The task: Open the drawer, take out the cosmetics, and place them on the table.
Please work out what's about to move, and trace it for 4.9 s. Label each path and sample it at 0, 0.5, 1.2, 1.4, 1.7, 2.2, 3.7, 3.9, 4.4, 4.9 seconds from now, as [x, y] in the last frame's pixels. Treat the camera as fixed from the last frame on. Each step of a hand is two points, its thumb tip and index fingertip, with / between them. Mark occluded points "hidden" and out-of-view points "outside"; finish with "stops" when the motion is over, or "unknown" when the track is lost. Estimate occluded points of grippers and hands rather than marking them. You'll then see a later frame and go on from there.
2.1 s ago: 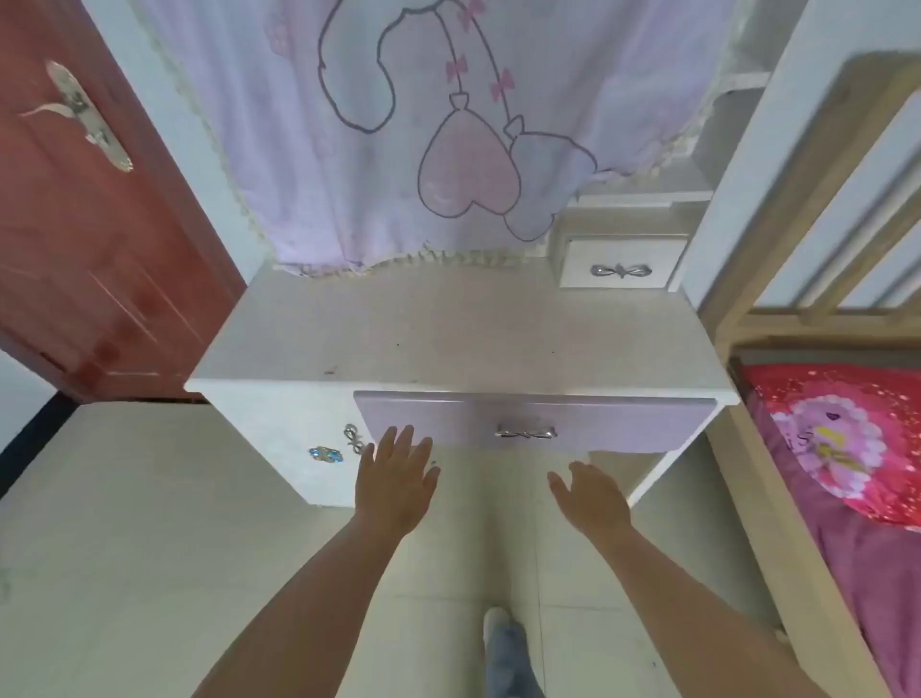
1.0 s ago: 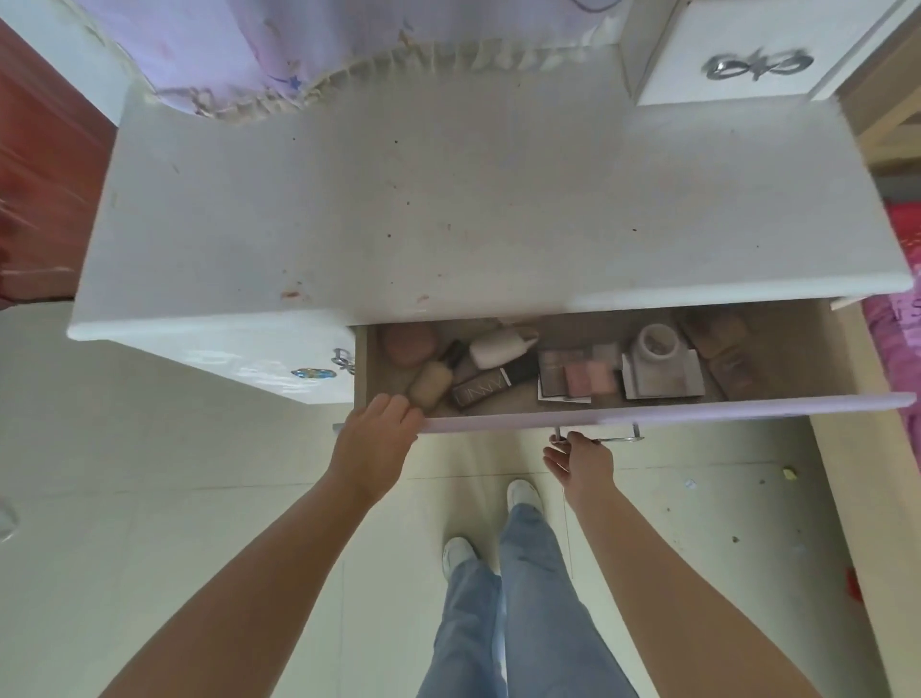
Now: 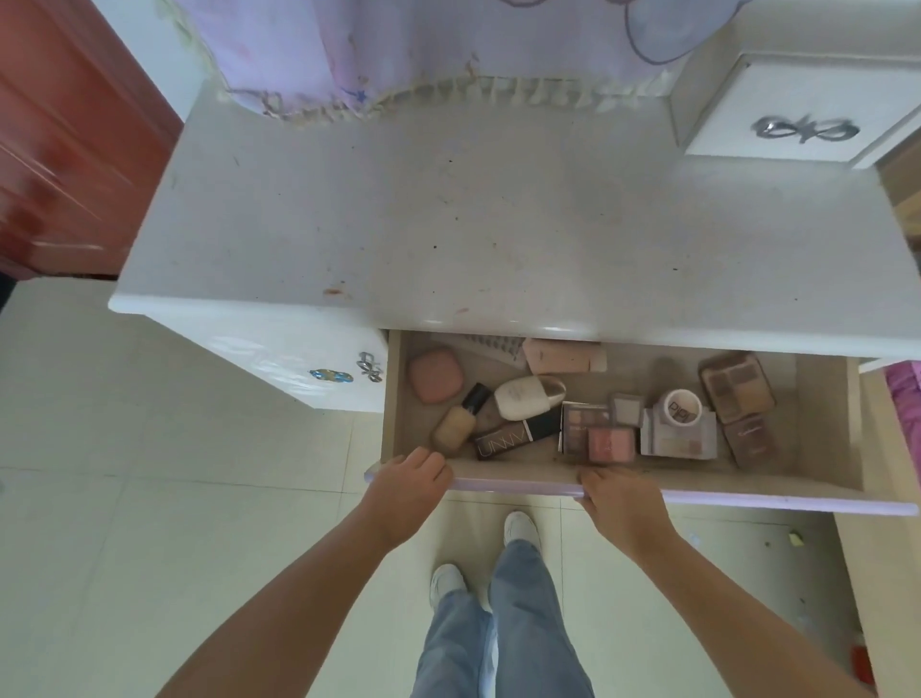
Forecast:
wide drawer with lilac front: [626, 429] [614, 444] stops
beige foundation bottle with black cap: [459, 422] [463, 412] [465, 399] [386, 340] [219, 249] [151, 238] [169, 249] stops
white oval bottle: [527, 396] [527, 396] [507, 383] [444, 310] [303, 248] [210, 244] [238, 250] stops
rounded pink compact: [435, 374] [435, 374] [435, 374] [435, 374] [435, 374] [435, 374] [424, 390] [353, 304] [327, 267] [306, 260]
dark UNNY foundation bottle: [517, 433] [517, 433] [517, 433] [517, 433] [517, 433] [517, 433] [502, 397] [446, 314] [390, 254] [374, 248]
left hand: [406, 537]/[425, 507] [456, 442]/[440, 436] [468, 430]/[449, 413] [407, 383]/[384, 375] [248, 268]/[227, 287] [173, 244]/[161, 256] [420, 450]/[416, 364] [345, 361]/[333, 279] [307, 285]/[336, 227] [318, 284]/[323, 235]
right hand: [580, 526]/[588, 502] [540, 452]/[546, 435] [525, 426]/[504, 384] [482, 365]/[449, 308] [339, 277]/[300, 242] [284, 268]/[220, 272] [518, 422]/[511, 380] [489, 330]/[460, 291] [405, 240]/[364, 244] [428, 277]/[395, 232]

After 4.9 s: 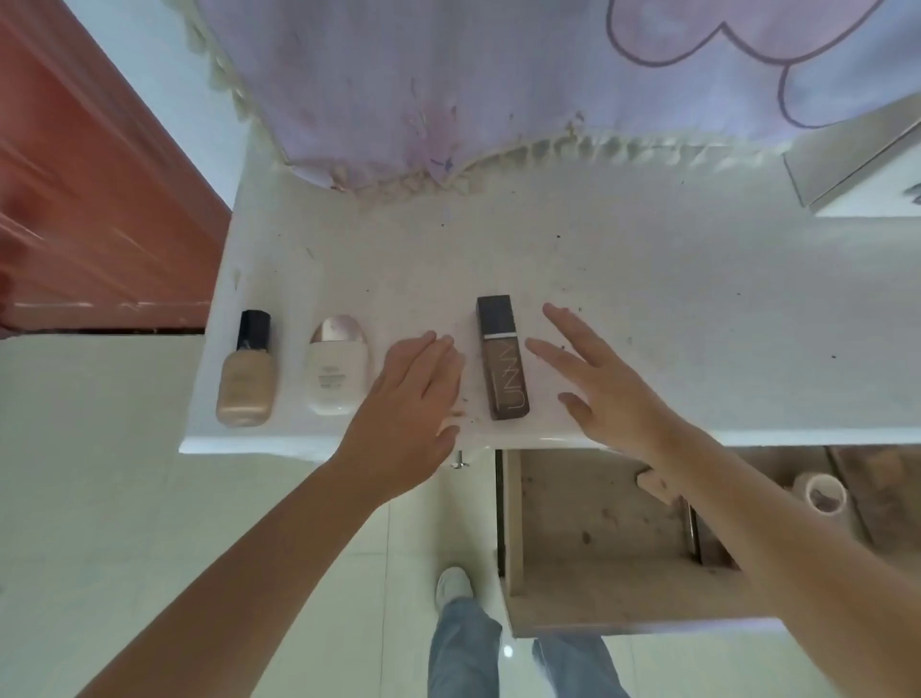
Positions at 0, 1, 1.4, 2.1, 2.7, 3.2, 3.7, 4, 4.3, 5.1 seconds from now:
peach cosmetic tube: [658, 485] [690, 478] [662, 499] [605, 513] [580, 376] [566, 364] [560, 370] stops
square silver compact: hidden hidden hidden [688, 517] [654, 353] [634, 346] [652, 357] stops
nine-pan eyeshadow palette: [728, 533] [728, 533] [728, 533] [728, 533] [728, 533] [728, 533] [677, 524] [680, 526] [685, 526] [759, 451]
rectangular silver palette: [824, 524] [824, 524] [824, 524] [824, 524] [824, 524] [824, 524] [824, 524] [802, 525] [802, 531] outside
left hand: [451, 418]/[447, 354] [673, 508]/[652, 491] [646, 530]/[629, 518] [588, 540]/[570, 523] [571, 391]/[549, 365] [566, 406]/[543, 350] [645, 561]/[654, 505] [672, 519]/[667, 495] [670, 514]/[655, 487] [752, 520]/[717, 440]
right hand: [566, 389]/[528, 341] [724, 549]/[707, 499] [682, 524]/[713, 495] [688, 558]/[703, 513] [641, 343]/[649, 311] [630, 342]/[632, 313] [799, 532]/[809, 521] [767, 496]/[812, 466] [758, 499]/[794, 470] [918, 505]/[905, 462]

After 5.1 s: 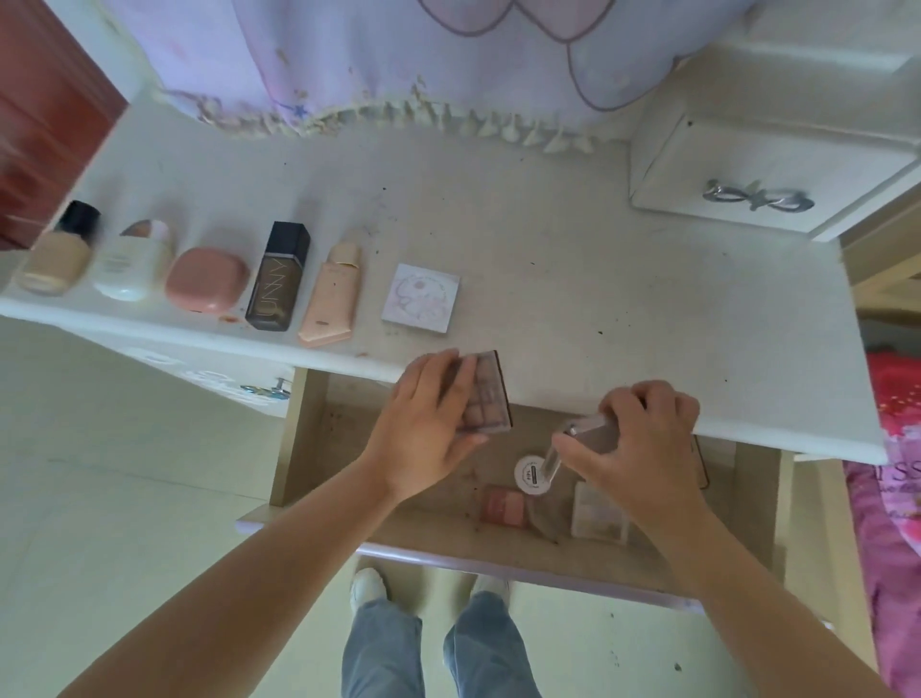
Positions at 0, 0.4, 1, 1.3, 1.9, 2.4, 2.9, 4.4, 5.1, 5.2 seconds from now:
nine-pan eyeshadow palette: [481, 393] [511, 332] [494, 331] stops
rectangular silver palette: [593, 435] [595, 345] [613, 341] stops
false eyelash tray: hidden hidden hidden [423, 402] [404, 438] [459, 476] [737, 378] stops
small round white concealer pot: [534, 474] [534, 474] [534, 474] [527, 471] [524, 483] [621, 498] [862, 410] [854, 387] stops
small pink blush case: [504, 507] [504, 507] [504, 507] [504, 507] [504, 507] hidden hidden [514, 512] [629, 426] [667, 364]
clear square palette: [600, 512] [600, 512] [600, 512] [600, 512] [600, 512] [600, 512] [600, 512] [595, 513] [787, 432] [829, 362]
left hand: [466, 458]/[451, 379] [507, 354]/[513, 294] [447, 438]/[461, 421] [406, 422]/[426, 373] [397, 459]/[432, 421] [468, 537]/[489, 450] [748, 435]/[787, 338] [508, 509]/[507, 483] [634, 429]/[648, 405] [675, 368]/[671, 317]
right hand: [550, 440]/[593, 419] [562, 313]/[617, 307] [563, 403]/[560, 407] [510, 479]/[534, 436] [503, 485]/[538, 457] [596, 514]/[620, 483] [833, 426]/[850, 390] [604, 513]/[595, 474] [787, 423]/[826, 412] [835, 343]/[856, 334]

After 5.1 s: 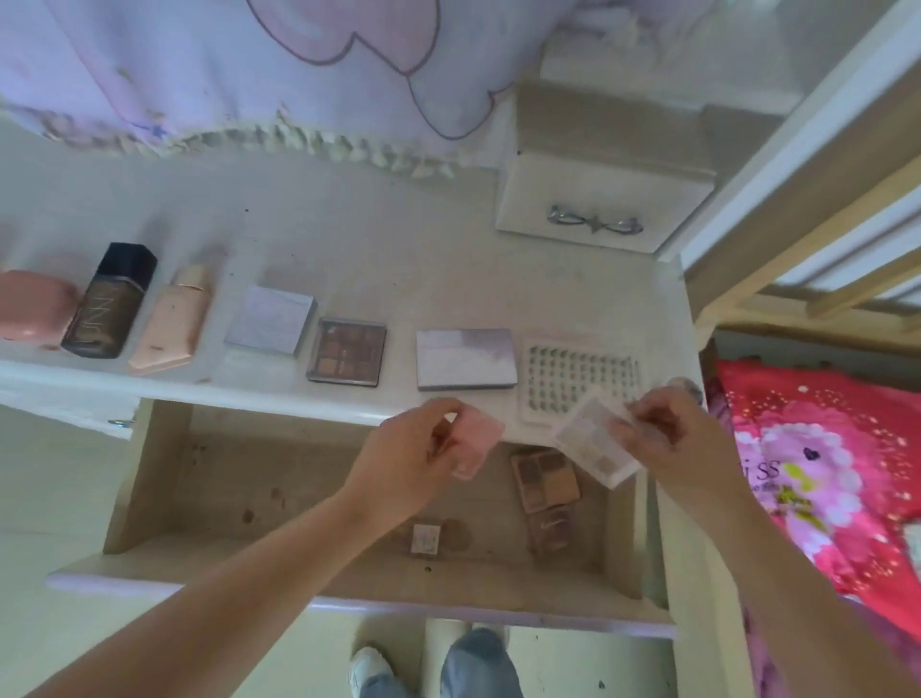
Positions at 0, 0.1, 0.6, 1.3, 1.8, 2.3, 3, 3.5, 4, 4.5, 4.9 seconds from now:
small pink blush case: [472, 439] [510, 376] [583, 289] stops
clear square palette: [602, 438] [634, 370] [651, 302] stops
tiny square single eyeshadow: [424, 538] [424, 538] hidden hidden [416, 529] [440, 426] [461, 282] [473, 275] stops
brown contour palette: [545, 479] [545, 479] [545, 479] [549, 477] [534, 475] [569, 338] [530, 265] [527, 277] stops
small mauve square compact: [554, 531] [554, 531] [554, 531] [554, 531] [554, 531] [554, 531] [554, 531] [554, 531] [554, 531] [532, 527] [473, 360]
left hand: [464, 442]/[477, 418] [504, 380]/[502, 331] [568, 280]/[561, 275] [457, 532]/[459, 505] [416, 524]/[397, 488] [453, 453]/[434, 401] [469, 285]/[449, 280] [448, 287]/[460, 277] [450, 507]/[447, 501] [419, 581]/[409, 564] [381, 390]/[355, 347]
right hand: [607, 429]/[627, 416] [642, 352]/[654, 343] [662, 275]/[655, 268] [540, 509]/[544, 470] [512, 512]/[539, 444] [544, 373]/[554, 317] [528, 278]/[535, 268] [535, 299]/[527, 276] [542, 540]/[554, 507] [513, 552]/[545, 510] [473, 394]/[476, 357]

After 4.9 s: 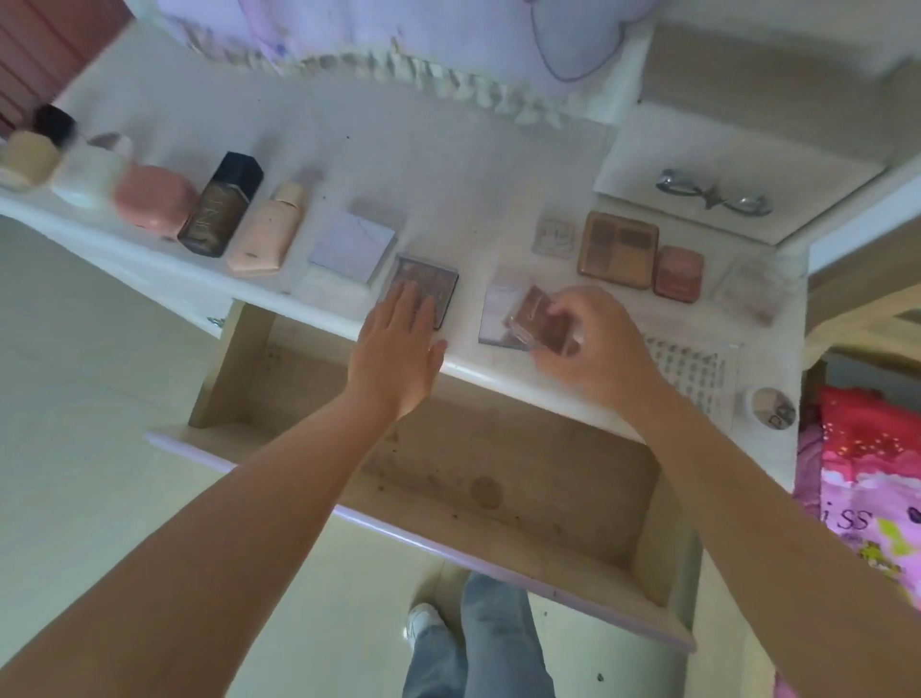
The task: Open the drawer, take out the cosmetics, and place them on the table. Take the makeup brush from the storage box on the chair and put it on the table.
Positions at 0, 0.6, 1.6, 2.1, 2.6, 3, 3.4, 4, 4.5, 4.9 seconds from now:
wide drawer with lilac front: [439, 468] [439, 468] [446, 450] [477, 406] [437, 398] [437, 398] hidden hidden hidden hidden
small mauve square compact: [540, 321] [492, 224] [498, 230] [498, 230] [498, 230] hidden hidden hidden hidden hidden
left hand: [442, 335]/[425, 288] [449, 329]/[429, 278] [384, 511]/[410, 504] [430, 426]/[439, 379] [361, 353]/[347, 307] outside unknown
right hand: [532, 356]/[543, 319] [493, 247]/[495, 221] [538, 555]/[543, 496] [560, 476]/[587, 413] [454, 411]/[460, 349] outside unknown

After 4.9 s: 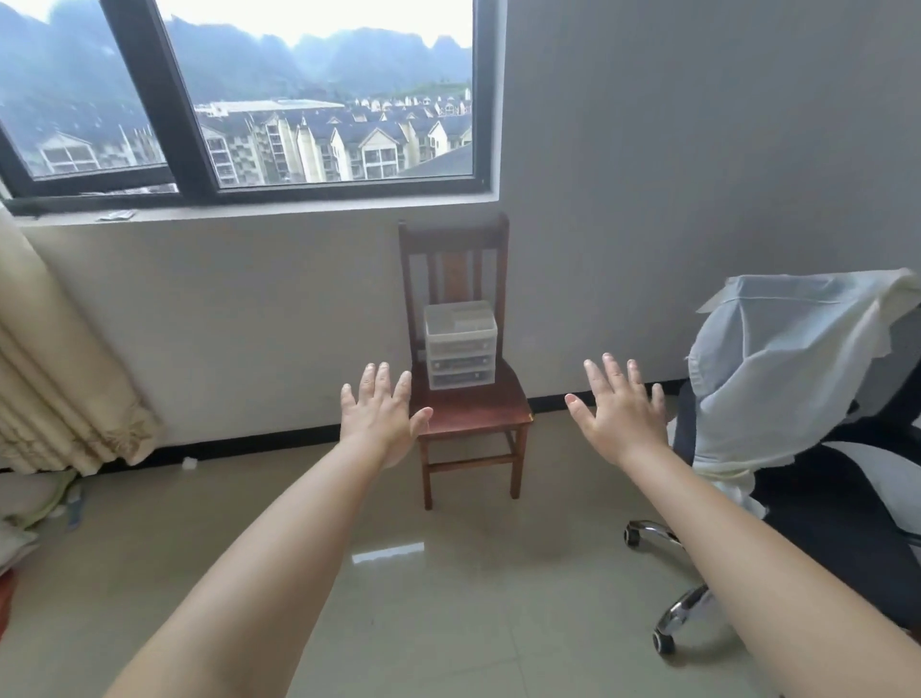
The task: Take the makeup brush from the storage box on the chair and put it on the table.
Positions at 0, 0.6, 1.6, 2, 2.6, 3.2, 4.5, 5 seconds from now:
bunch of makeup brushes and pencils: hidden hidden hidden [464, 361] [459, 366] [458, 378] [481, 388] [483, 388]
left hand: [425, 403]/[403, 365] [429, 313]/[415, 301] [424, 334]/[428, 326] [423, 339]/[426, 325] [429, 364]/[428, 369] [427, 365]/[428, 368] [467, 368]/[460, 375] [474, 373]/[457, 379]
right hand: [570, 395]/[588, 359] [496, 311]/[503, 298] [465, 350]/[465, 343] [463, 371]/[468, 371] [461, 359]/[456, 352] [464, 367]/[462, 371] [486, 388]/[483, 377] [486, 388]/[484, 376]

